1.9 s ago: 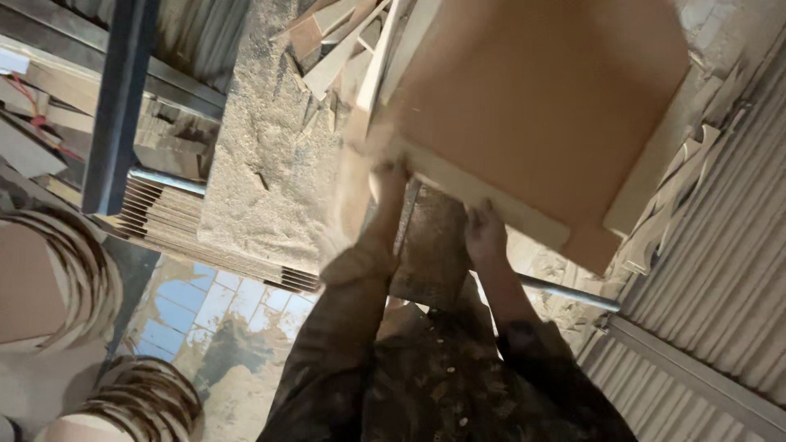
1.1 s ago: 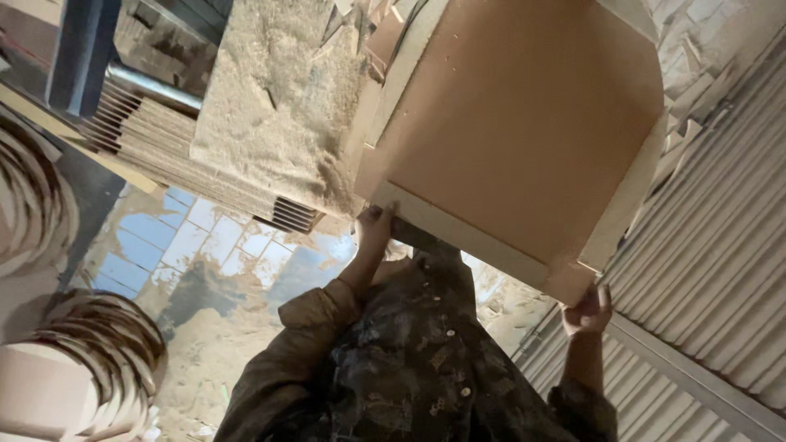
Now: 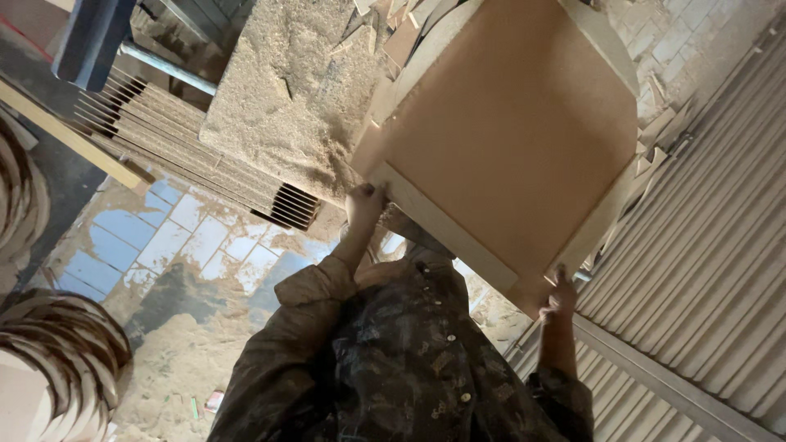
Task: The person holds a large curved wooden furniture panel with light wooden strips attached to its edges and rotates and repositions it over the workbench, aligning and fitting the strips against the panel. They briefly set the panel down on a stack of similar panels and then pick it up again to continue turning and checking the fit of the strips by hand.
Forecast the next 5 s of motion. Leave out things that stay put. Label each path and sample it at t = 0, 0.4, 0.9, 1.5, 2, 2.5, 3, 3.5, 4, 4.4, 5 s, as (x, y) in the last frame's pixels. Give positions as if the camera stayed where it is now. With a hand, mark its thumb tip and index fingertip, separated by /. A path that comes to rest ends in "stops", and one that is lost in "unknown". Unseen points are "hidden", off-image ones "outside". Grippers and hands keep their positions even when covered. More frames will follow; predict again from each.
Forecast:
rounded wooden panel with edge strips: (504, 133) (498, 139) (501, 131) (530, 87) (528, 95) (507, 140) (507, 140) (505, 139) (507, 133) (505, 135) (507, 129)
left hand: (385, 185)/(383, 198) (389, 179)/(387, 191) (407, 180)/(403, 193) (425, 109)/(416, 124) (424, 121)/(414, 136) (403, 186)/(398, 200) (398, 170)/(393, 184) (396, 172)/(392, 188) (397, 149)/(392, 166) (394, 136)/(388, 153) (405, 151)/(397, 160)
right hand: (565, 260)/(559, 259) (553, 262)/(540, 263) (536, 264)/(528, 261) (550, 225)/(536, 221) (551, 227)/(536, 229) (539, 273)/(532, 267) (525, 275)/(515, 269) (525, 279)/(518, 273) (499, 274)/(503, 262) (490, 272)/(480, 262) (470, 260)/(446, 256)

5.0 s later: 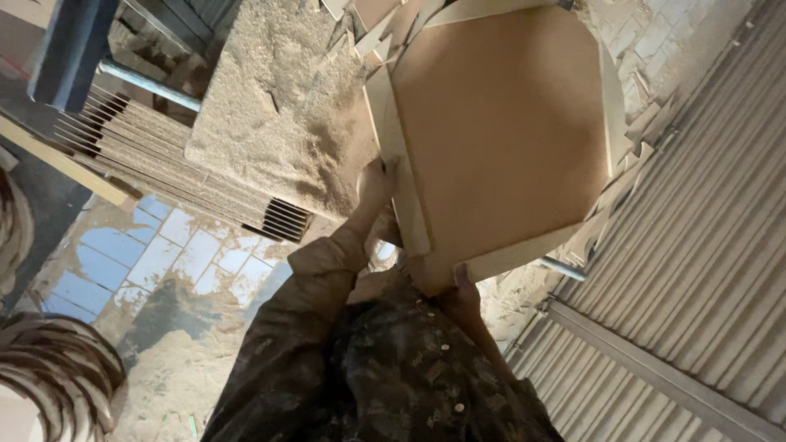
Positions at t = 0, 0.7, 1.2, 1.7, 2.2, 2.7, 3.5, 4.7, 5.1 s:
rounded wooden panel with edge strips: (497, 133) (514, 109) (497, 147) (498, 147) (501, 145) (501, 135) (505, 134) (505, 130) (518, 113)
left hand: (397, 158)/(389, 167) (411, 112)/(398, 124) (382, 161)/(376, 172) (385, 188)/(375, 199) (383, 182)/(374, 193) (389, 175)/(378, 182) (384, 164)/(371, 175) (359, 151)/(358, 166) (373, 115)/(368, 133)
right hand: (466, 265)/(442, 261) (467, 238)/(457, 232) (477, 279)/(491, 262) (494, 266)/(486, 259) (493, 267)/(487, 263) (486, 258)/(477, 253) (476, 261)/(473, 258) (447, 246)/(446, 247) (457, 217)/(454, 215)

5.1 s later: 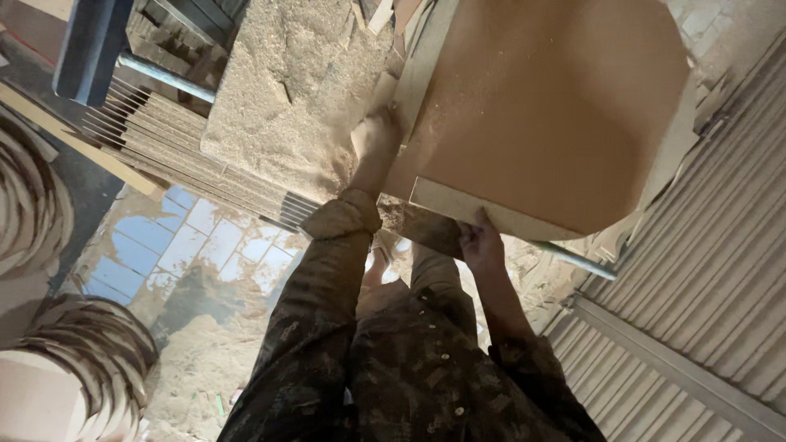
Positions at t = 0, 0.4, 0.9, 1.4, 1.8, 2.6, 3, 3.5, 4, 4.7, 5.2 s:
rounded wooden panel with edge strips: (550, 98) (528, 125) (529, 121) (527, 131) (525, 129) (531, 109) (572, 48) (542, 86) (521, 123) stops
left hand: (394, 102)/(388, 121) (375, 135)/(367, 133) (371, 122)/(360, 129) (405, 233)/(407, 242) (401, 213)/(405, 227) (393, 174)/(394, 191) (419, 86)/(416, 113) (396, 156)/(393, 179) (386, 183)/(385, 203) (384, 155)/(382, 174) (407, 178)/(398, 193)
right hand: (480, 209)/(477, 208) (462, 238)/(456, 233) (499, 249)/(479, 241) (481, 259)/(474, 256) (469, 261)/(469, 252) (469, 227)/(455, 224) (495, 152)/(479, 150) (540, 220)/(530, 212) (611, 233)/(593, 221) (588, 244)/(572, 236) (575, 249)/(555, 240)

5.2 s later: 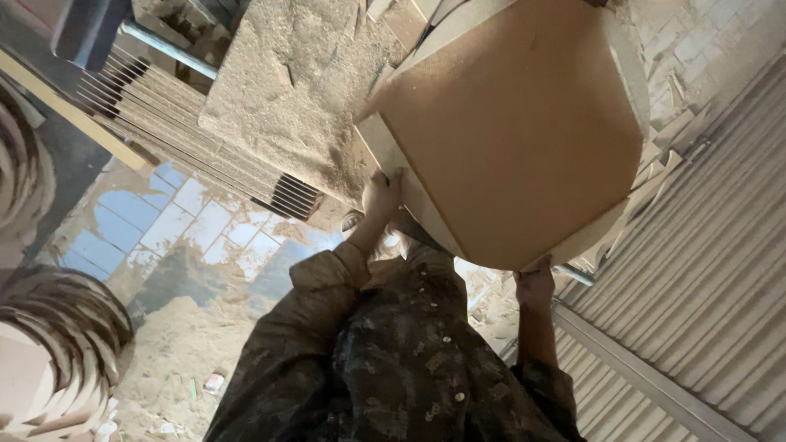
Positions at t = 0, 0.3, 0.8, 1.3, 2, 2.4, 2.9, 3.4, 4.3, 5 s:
rounded wooden panel with edge strips: (510, 126) (516, 117) (545, 80) (519, 125) (511, 134) (520, 123) (543, 98) (522, 132) (535, 118) (525, 127)
left hand: (401, 172)/(391, 186) (404, 149)/(395, 166) (427, 88)/(411, 108) (400, 142)/(389, 162) (406, 155)/(395, 167) (413, 130)/(400, 145) (429, 94)/(414, 108) (403, 114)/(391, 131) (419, 106)/(408, 123) (403, 126)/(399, 142)
right hand: (556, 253)/(539, 244) (550, 245)/(532, 241) (563, 209)/(543, 216) (512, 266)/(537, 242) (488, 256)/(493, 242) (488, 245)/(484, 234) (505, 218)/(495, 213) (519, 255)/(511, 256) (511, 235)/(503, 236) (481, 240)/(474, 235)

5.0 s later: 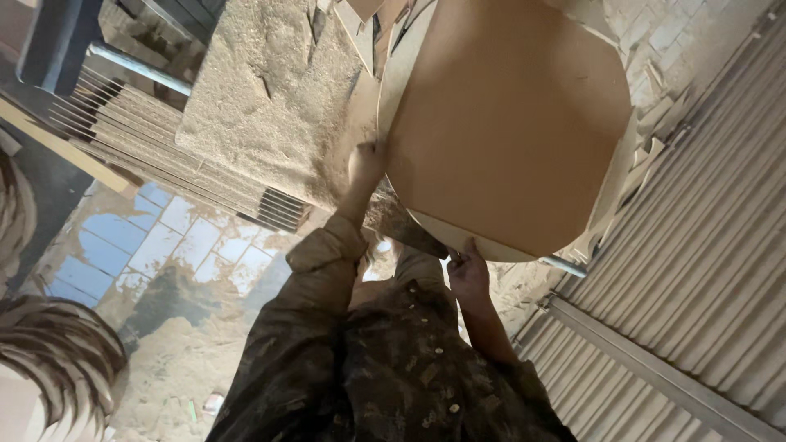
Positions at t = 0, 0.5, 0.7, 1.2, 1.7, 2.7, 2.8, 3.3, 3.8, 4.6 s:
rounded wooden panel with edge strips: (507, 123) (506, 123) (506, 127) (504, 127) (515, 189) (136, 344) (29, 379) outside outside outside
left hand: (386, 130)/(383, 145) (381, 118)/(376, 134) (380, 118)/(372, 137) (387, 103)/(380, 119) (407, 205)/(413, 201) outside outside outside outside outside
right hand: (472, 238)/(466, 233) (456, 241)/(443, 234) (452, 242)/(438, 237) (451, 232)/(430, 230) (497, 281)/(491, 274) (279, 365)/(260, 348) (200, 388)/(181, 368) outside outside (95, 200)/(124, 169)

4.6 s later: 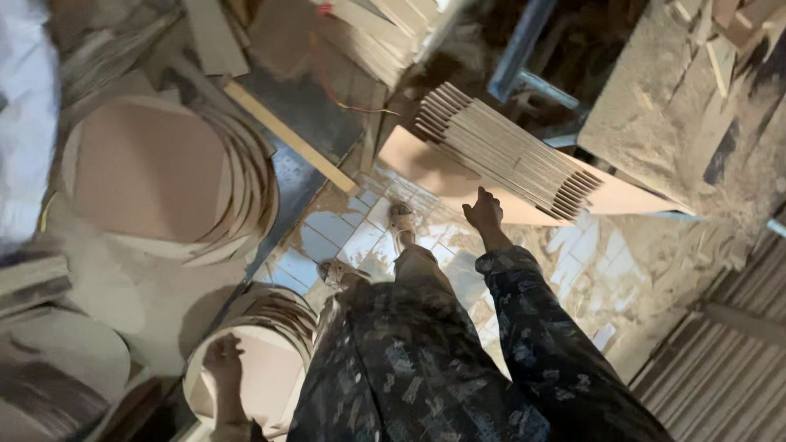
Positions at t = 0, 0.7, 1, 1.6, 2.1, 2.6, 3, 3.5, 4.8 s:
square wooden panel with edge strips: (448, 182) (461, 194) (451, 211) (500, 311) (547, 402) outside (780, 299) (740, 230) (774, 166)
left hand: (232, 328)/(236, 326) (316, 319)/(310, 325) (315, 304)/(308, 304) (502, 314)/(514, 309) (575, 423)/(576, 421) (738, 419)/(747, 422) (677, 296)/(688, 287) (620, 278)/(617, 254) (652, 227)/(642, 239)
right hand: (457, 202)/(478, 177) (474, 213)/(488, 194) (468, 236)/(473, 226) (501, 368)/(509, 368) outside outside (773, 394)/(747, 397) outside outside

